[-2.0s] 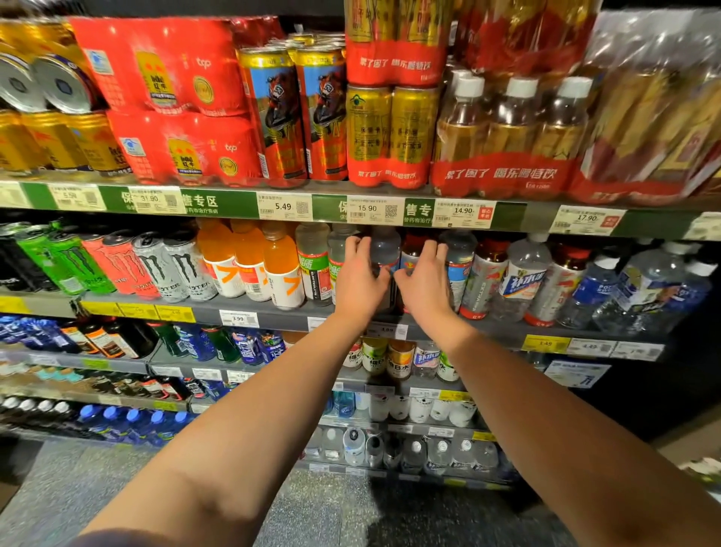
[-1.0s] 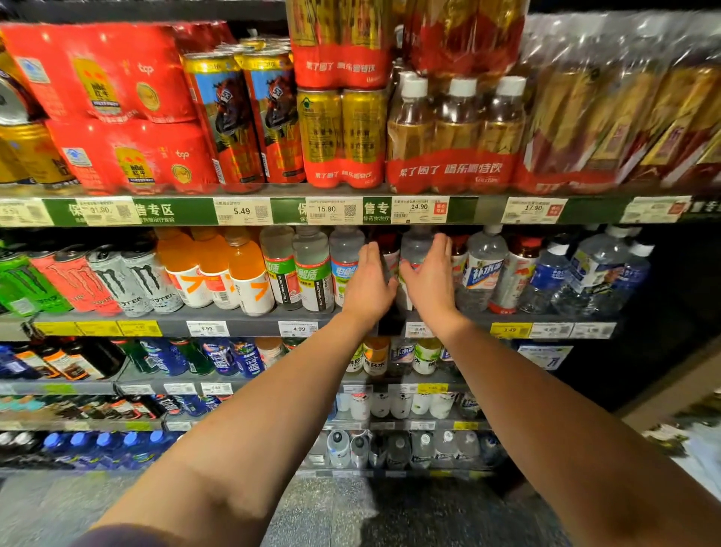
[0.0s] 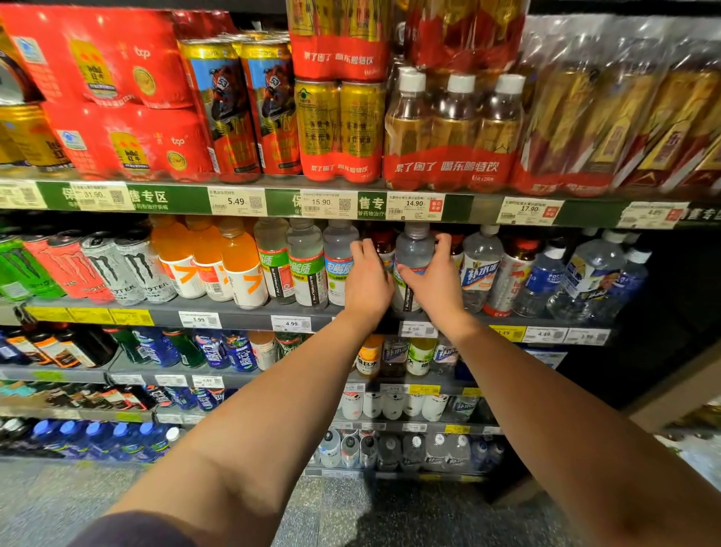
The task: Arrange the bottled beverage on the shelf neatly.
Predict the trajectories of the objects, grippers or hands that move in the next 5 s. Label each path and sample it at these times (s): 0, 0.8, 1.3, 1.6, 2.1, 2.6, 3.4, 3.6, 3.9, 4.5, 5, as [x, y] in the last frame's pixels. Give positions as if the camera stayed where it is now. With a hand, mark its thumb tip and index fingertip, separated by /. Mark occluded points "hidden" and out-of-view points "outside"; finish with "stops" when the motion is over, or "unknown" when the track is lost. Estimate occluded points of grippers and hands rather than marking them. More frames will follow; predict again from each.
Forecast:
red-capped silver Red Bull bottle: [383, 265] [381, 267] [377, 277] [348, 278] [325, 290] [394, 280] [416, 273] [417, 270] [413, 268] [424, 271] [424, 271]
electrolyte bottle with blue and white label: [412, 267] [415, 268] [412, 269] [406, 268] [376, 265] stops
left hand: [387, 272]/[372, 249] [391, 278]/[366, 249] [398, 286]/[371, 257] [365, 278]/[338, 265] [332, 282]/[307, 270] [417, 280]/[383, 266] [437, 276]/[405, 254] [438, 272]/[406, 253] [425, 272]/[399, 248] [487, 289]/[470, 263] [495, 276]/[466, 244]
right hand: [398, 267]/[429, 242] [398, 269]/[423, 248] [396, 275]/[426, 240] [391, 269]/[410, 253] [358, 265]/[384, 257] [423, 277]/[423, 273] [450, 277]/[449, 273] [455, 274]/[453, 273] [454, 283]/[455, 282] [497, 280]/[522, 271] [509, 277]/[536, 252]

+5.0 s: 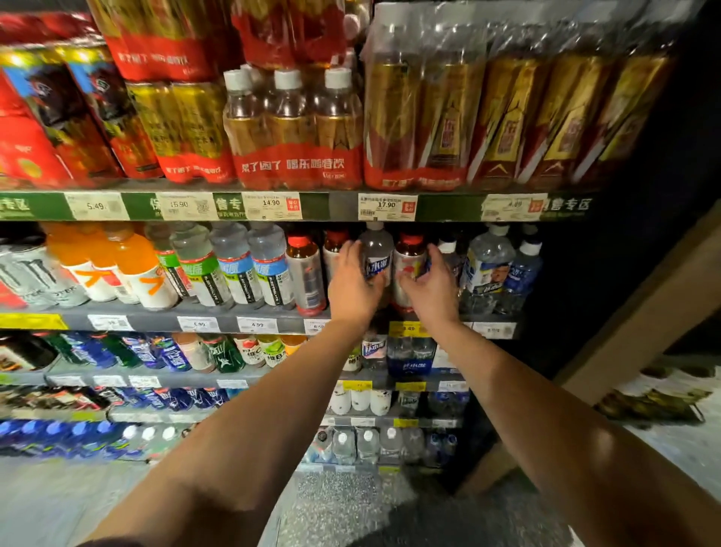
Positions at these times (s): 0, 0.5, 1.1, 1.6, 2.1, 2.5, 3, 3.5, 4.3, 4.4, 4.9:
clear white-capped drink bottle with blue lettering: [376, 264] [378, 265] [377, 277] [327, 281] [336, 289] [397, 285] [410, 271] [411, 268] [403, 259] stops
red-capped silver Red Bull bottle: [409, 273] [413, 274] [412, 274] [390, 274] [370, 270] stops
blue-label Pocari Sweat bottle: [448, 259] [448, 259] [448, 259] [448, 259] [448, 259] [448, 259] [448, 259] [448, 259] [448, 273] stops
left hand: [383, 272]/[356, 240] [386, 275]/[362, 244] [393, 296]/[367, 257] [345, 280]/[308, 270] [355, 298]/[315, 275] [418, 298]/[377, 267] [433, 280]/[397, 254] [424, 271]/[405, 248] [460, 286]/[439, 252] [459, 285]/[441, 256] [473, 289]/[439, 258]
right hand: [397, 273]/[429, 246] [400, 276]/[429, 249] [401, 289]/[427, 259] [377, 282]/[400, 260] [370, 285]/[387, 260] [428, 282]/[419, 275] [453, 283]/[448, 278] [470, 268]/[499, 265] [471, 271]/[512, 256] [471, 273]/[511, 257] [473, 278]/[510, 263]

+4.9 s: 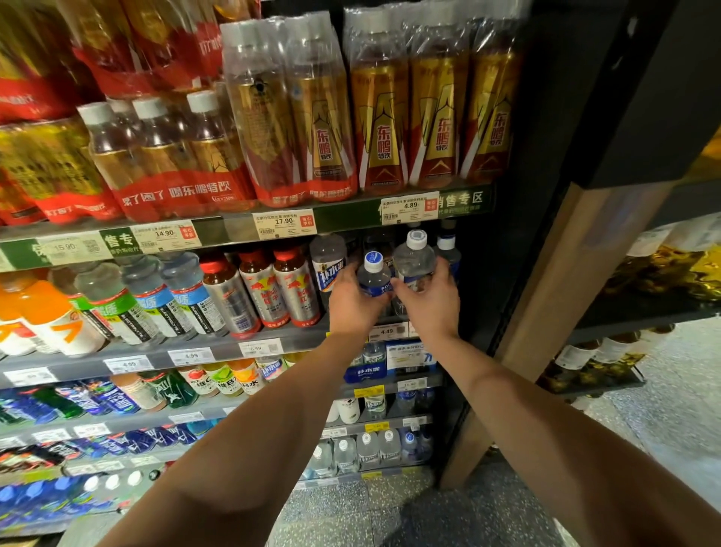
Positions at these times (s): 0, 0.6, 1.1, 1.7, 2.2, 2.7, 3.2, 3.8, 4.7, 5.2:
blue-label Pocari Sweat bottle: [374, 282] [327, 292] [355, 300] [403, 273] [401, 275] [409, 282] stops
large clear drink bottle with portrait label: [412, 271] [381, 265] [364, 260] [376, 281] stops
left hand: [396, 291]/[362, 264] [339, 287]/[303, 274] [369, 307]/[337, 280] [424, 282]/[391, 258] [419, 280]/[385, 256] [387, 309]/[381, 284] [310, 382]/[300, 363] [290, 405]/[277, 382] [301, 373]/[288, 358] [274, 366]/[259, 360]
right hand: [393, 280]/[429, 260] [354, 273]/[395, 257] [369, 268]/[381, 266] [425, 300]/[423, 281] [421, 294]/[419, 279] [414, 290]/[418, 284] [337, 346]/[342, 350] [286, 390]/[311, 375] [311, 369]/[329, 352] [298, 366]/[306, 352]

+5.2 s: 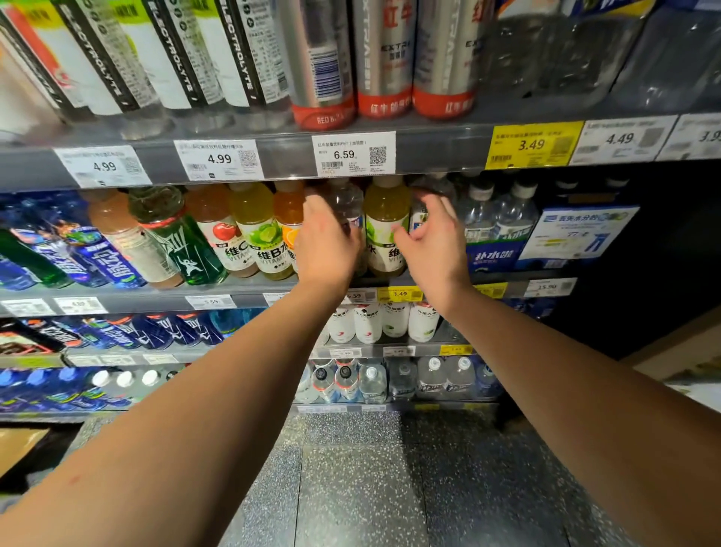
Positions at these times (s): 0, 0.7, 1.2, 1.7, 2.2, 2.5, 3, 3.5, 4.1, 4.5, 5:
clear bottle with blue and pink label: [346, 220] [346, 239] [366, 228] [387, 227] [383, 219] stops
yellow vitamin drink bottle with lime label: [386, 226] [391, 232] [440, 257] [453, 268] [360, 242] [348, 230] [344, 224] stops
orange vitamin drink bottle: [292, 220] [292, 220] [292, 220] [292, 220] [292, 220] [292, 220] [292, 220] [292, 220] [288, 231] [295, 235] [277, 229]
yellow vitamin drink bottle with lime label: [261, 230] [261, 230] [261, 230] [261, 230] [261, 230] [261, 230] [261, 230] [250, 222] [248, 229] [253, 237] [204, 248]
left hand: [353, 223]/[328, 211] [370, 262]/[339, 212] [392, 237]/[355, 217] [376, 251]/[360, 237] [317, 232]/[276, 218] [319, 217]/[285, 222] [309, 228]/[278, 221] [270, 230]/[241, 226] [270, 236]/[226, 216] [272, 249]/[239, 223] [212, 247]/[183, 240]
right hand: [395, 225]/[408, 205] [371, 249]/[403, 208] [419, 263]/[466, 231] [437, 274]/[480, 245] [337, 252]/[382, 216] [319, 238]/[366, 205] [334, 223]/[360, 214] [283, 244]/[312, 211] [266, 242]/[304, 210] [269, 251]/[311, 215] [252, 230]/[290, 224]

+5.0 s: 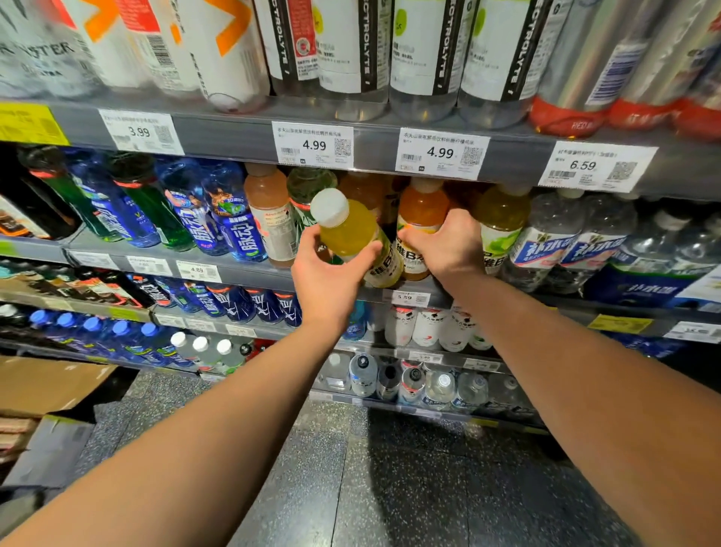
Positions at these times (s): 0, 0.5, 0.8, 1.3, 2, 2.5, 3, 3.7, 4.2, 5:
orange vitamin drink bottle: [421, 227] [407, 218] [405, 220] stops
yellow vitamin drink bottle with lime label: [357, 238] [370, 237] [419, 236] [442, 231] [447, 236] stops
peach-colored vitamin drink bottle: [274, 217] [274, 217] [274, 217] [274, 217] [274, 217] [274, 217] [275, 213] [265, 225] [212, 238] [245, 231]
green sports drink bottle: [309, 201] [309, 201] [309, 201] [309, 201] [309, 201] [309, 201] [314, 221] [305, 219] [278, 218] [266, 203]
left hand: [378, 240]/[339, 227] [390, 242]/[354, 223] [447, 247]/[406, 221] [479, 238]/[444, 223] [434, 253]/[411, 245] [293, 243]/[266, 227] [265, 217]/[246, 189] [273, 246]/[236, 203] [212, 238]/[182, 214] [244, 236]/[219, 208]
right hand: [399, 225]/[432, 223] [413, 230]/[427, 233] [468, 242]/[454, 228] [511, 243]/[509, 235] [488, 259]/[486, 245] [345, 244]/[353, 230] [298, 224]/[326, 201] [281, 243]/[323, 201] [251, 229]/[289, 197] [311, 237]/[315, 214]

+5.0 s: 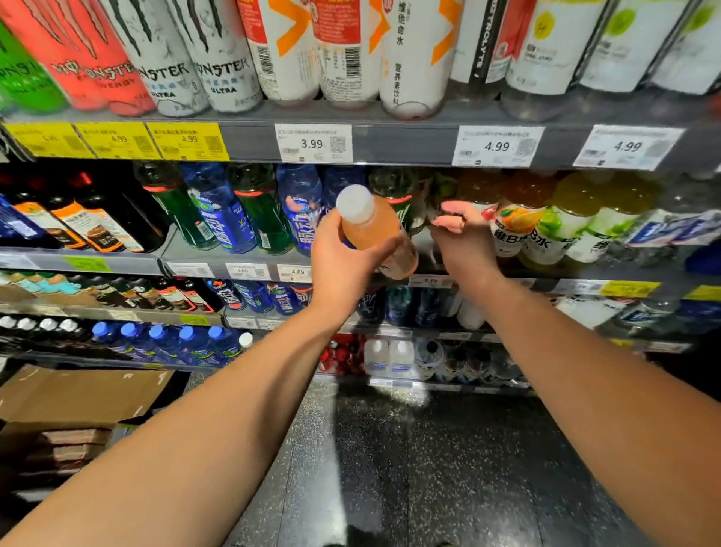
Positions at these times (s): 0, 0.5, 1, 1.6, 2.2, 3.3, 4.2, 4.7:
peach-colored vitamin drink bottle: [377, 232] [418, 217] [436, 209] [440, 226] stops
green sports drink bottle: [261, 210] [261, 210] [261, 210] [261, 210] [261, 206] [184, 231] [105, 249] [93, 247]
blue Mizone bottle: [302, 208] [302, 208] [302, 208] [302, 208] [300, 212] [256, 212] [226, 210] [226, 210]
left hand: [401, 238]/[363, 212] [453, 222]/[409, 202] [454, 228]/[424, 201] [258, 228]/[235, 192] [262, 212]/[246, 198] [181, 245]/[143, 226] [95, 251]/[54, 240] [85, 252]/[39, 235]
right hand: [440, 233]/[439, 210] [458, 246]/[458, 232] [457, 248]/[456, 238] [305, 233]/[318, 207] [277, 213]/[302, 194] [232, 201]/[254, 186] [121, 209]/[153, 189] [122, 200]/[162, 186]

